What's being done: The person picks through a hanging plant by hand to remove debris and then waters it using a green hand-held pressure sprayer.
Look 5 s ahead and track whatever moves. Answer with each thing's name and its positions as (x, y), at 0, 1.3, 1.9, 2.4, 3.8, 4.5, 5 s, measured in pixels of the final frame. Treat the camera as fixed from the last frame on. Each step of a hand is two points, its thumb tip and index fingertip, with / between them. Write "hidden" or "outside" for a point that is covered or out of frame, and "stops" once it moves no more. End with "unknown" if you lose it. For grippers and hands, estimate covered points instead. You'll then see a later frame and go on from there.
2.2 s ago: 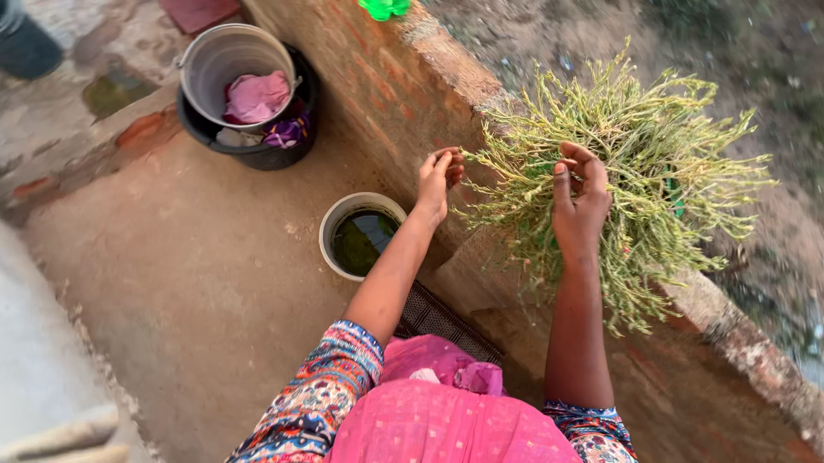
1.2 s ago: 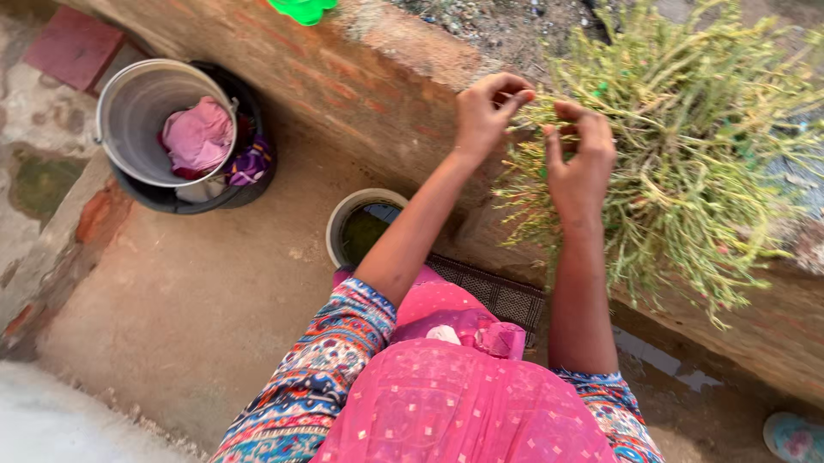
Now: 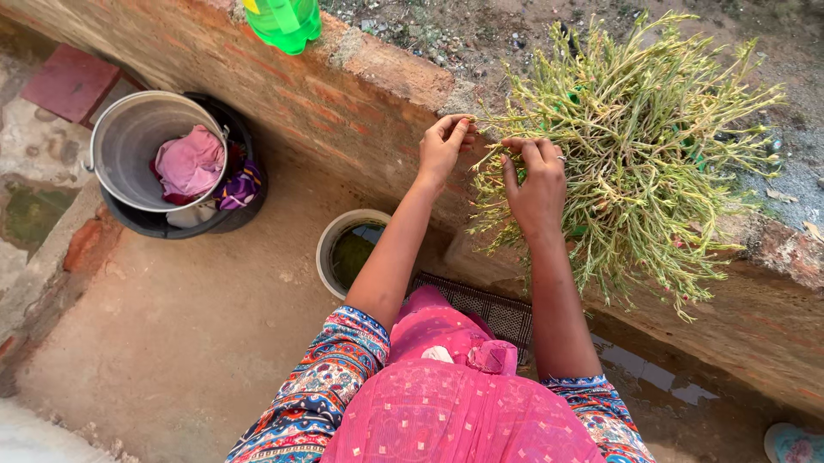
left hand: (464, 121)/(470, 117) (445, 132)/(451, 127) (480, 117)/(483, 112) (484, 158)/(484, 155) (631, 60)/(626, 58) (675, 148)/(669, 137) (652, 157)/(650, 148)
right hand: (504, 159)/(509, 146) (506, 157)/(508, 140) (727, 127)/(745, 114) (696, 101)/(700, 101) (672, 183)/(673, 183) (649, 164)/(653, 149) (637, 176)/(641, 160)

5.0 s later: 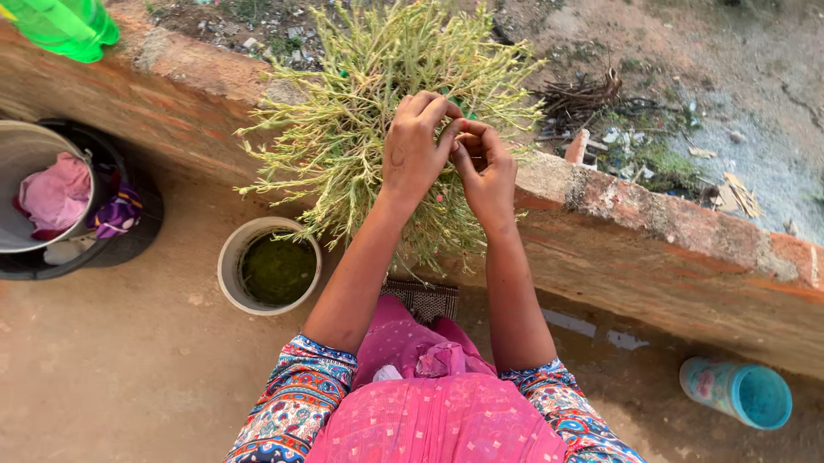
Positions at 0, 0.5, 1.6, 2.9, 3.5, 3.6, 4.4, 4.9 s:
left hand: (457, 124)/(452, 115) (333, 102)/(333, 99) (309, 131)/(321, 121) (328, 20)/(384, 16) (341, 48)/(366, 38) (356, 71)/(378, 80) (424, 36)/(434, 21) (433, 75)/(439, 23)
right hand: (455, 144)/(458, 127) (404, 148)/(410, 131) (353, 158)/(361, 131) (371, 127)/(383, 115) (369, 106)/(380, 93) (376, 113)/(385, 99) (386, 118)/(397, 107) (444, 104)/(449, 96)

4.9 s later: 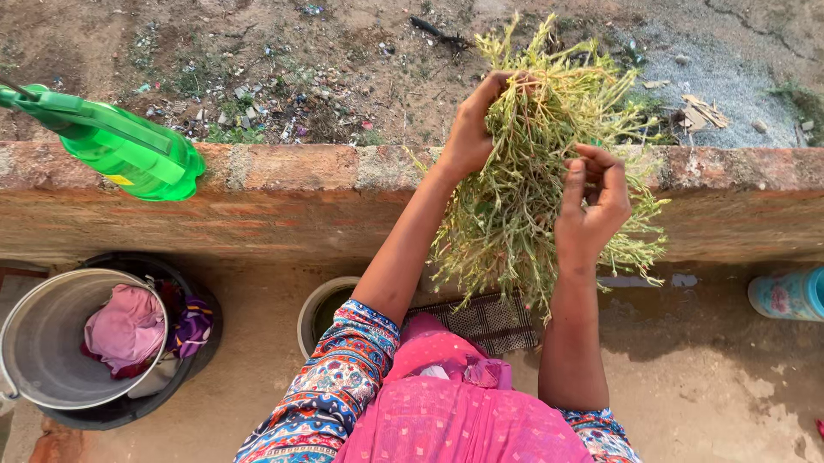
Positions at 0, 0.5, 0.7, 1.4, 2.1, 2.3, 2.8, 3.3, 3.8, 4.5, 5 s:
left hand: (519, 126)/(520, 80) (520, 144)/(547, 86) (529, 142)/(547, 97) (500, 172)/(531, 154) (484, 192)/(512, 177) (486, 195)/(511, 185) (414, 155)/(405, 135) (373, 150)/(370, 136) (416, 193)/(423, 181) (400, 246)/(396, 242) (408, 276)/(403, 271)
right hand: (579, 161)/(579, 152) (528, 152)/(551, 140) (534, 157)/(548, 154) (542, 207)/(539, 193) (555, 144)/(561, 123) (547, 174)/(563, 155) (554, 197)/(570, 180) (616, 198)/(612, 180) (609, 197)/(606, 186) (567, 222)/(563, 212) (588, 263)/(585, 249)

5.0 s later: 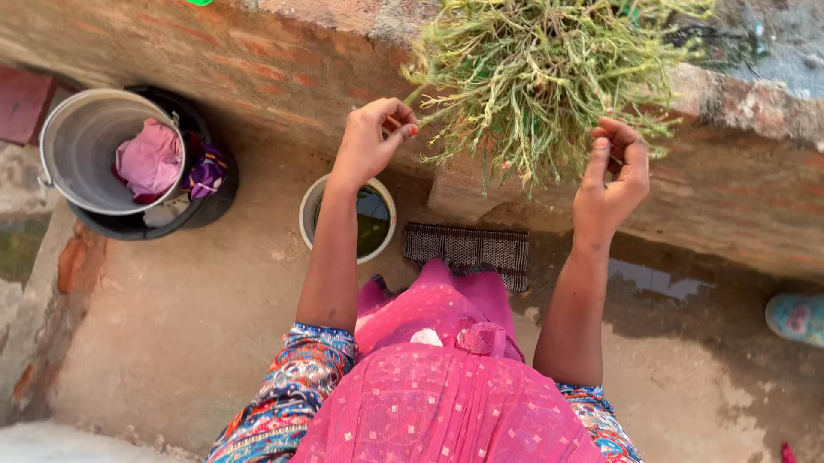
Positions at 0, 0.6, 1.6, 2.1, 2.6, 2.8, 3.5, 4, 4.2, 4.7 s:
left hand: (413, 129)/(409, 122) (437, 169)/(432, 161) (522, 180)/(521, 178) (479, 186)/(485, 189) (492, 188)/(498, 189) (494, 187)/(499, 188) (496, 188)/(501, 187) (497, 192)/(502, 192) (496, 196)/(501, 197) (475, 218)/(479, 220)
right hand: (603, 143)/(605, 126) (566, 162)/(580, 162) (552, 195)/(555, 183) (632, 161)/(627, 160) (574, 108)/(584, 105) (592, 121)/(587, 120) (577, 94)/(584, 101) (563, 155)/(558, 169) (528, 198)/(527, 210) (512, 224)/(524, 199)

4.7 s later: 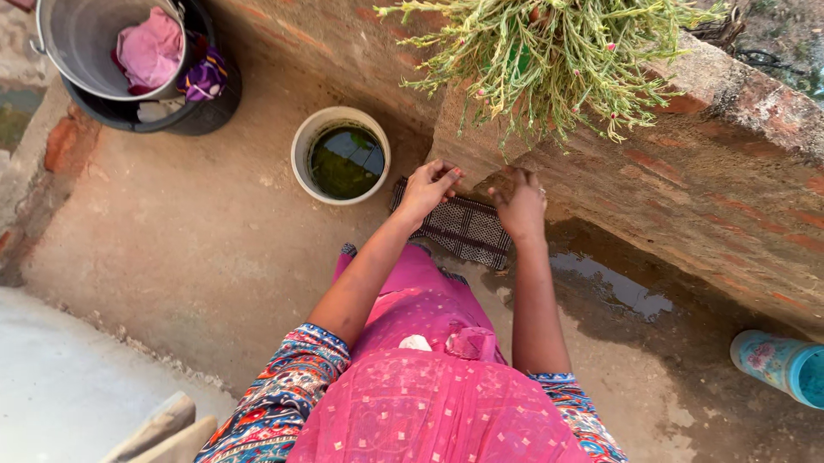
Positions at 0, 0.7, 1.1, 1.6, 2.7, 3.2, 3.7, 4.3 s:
left hand: (455, 172)/(459, 176) (423, 162)/(428, 166) (373, 144)/(374, 145) (279, 127)/(282, 133) outside outside outside outside
right hand: (492, 191)/(510, 168) (427, 171)/(429, 160) (381, 149)/(384, 146) (276, 125)/(278, 125) outside outside outside outside

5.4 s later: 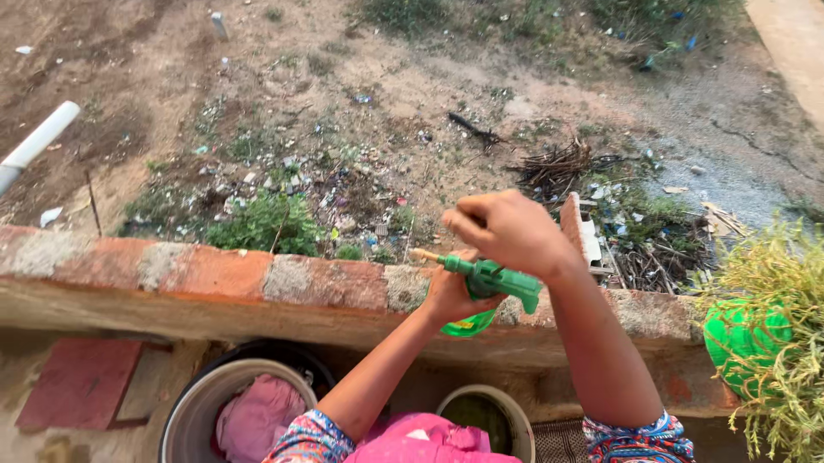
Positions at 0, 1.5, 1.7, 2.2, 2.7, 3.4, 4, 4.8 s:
green pressure sprayer bottle: (475, 293) (466, 265) (468, 282) (578, 402) outside outside outside outside
left hand: (505, 299)/(495, 260) (490, 269)/(475, 231) (487, 296)/(481, 257) (586, 412)/(602, 352) outside/(673, 446) outside outside outside
right hand: (449, 216)/(463, 232) (492, 180)/(482, 204) (528, 262)/(500, 280) (651, 426)/(599, 441) outside outside outside outside

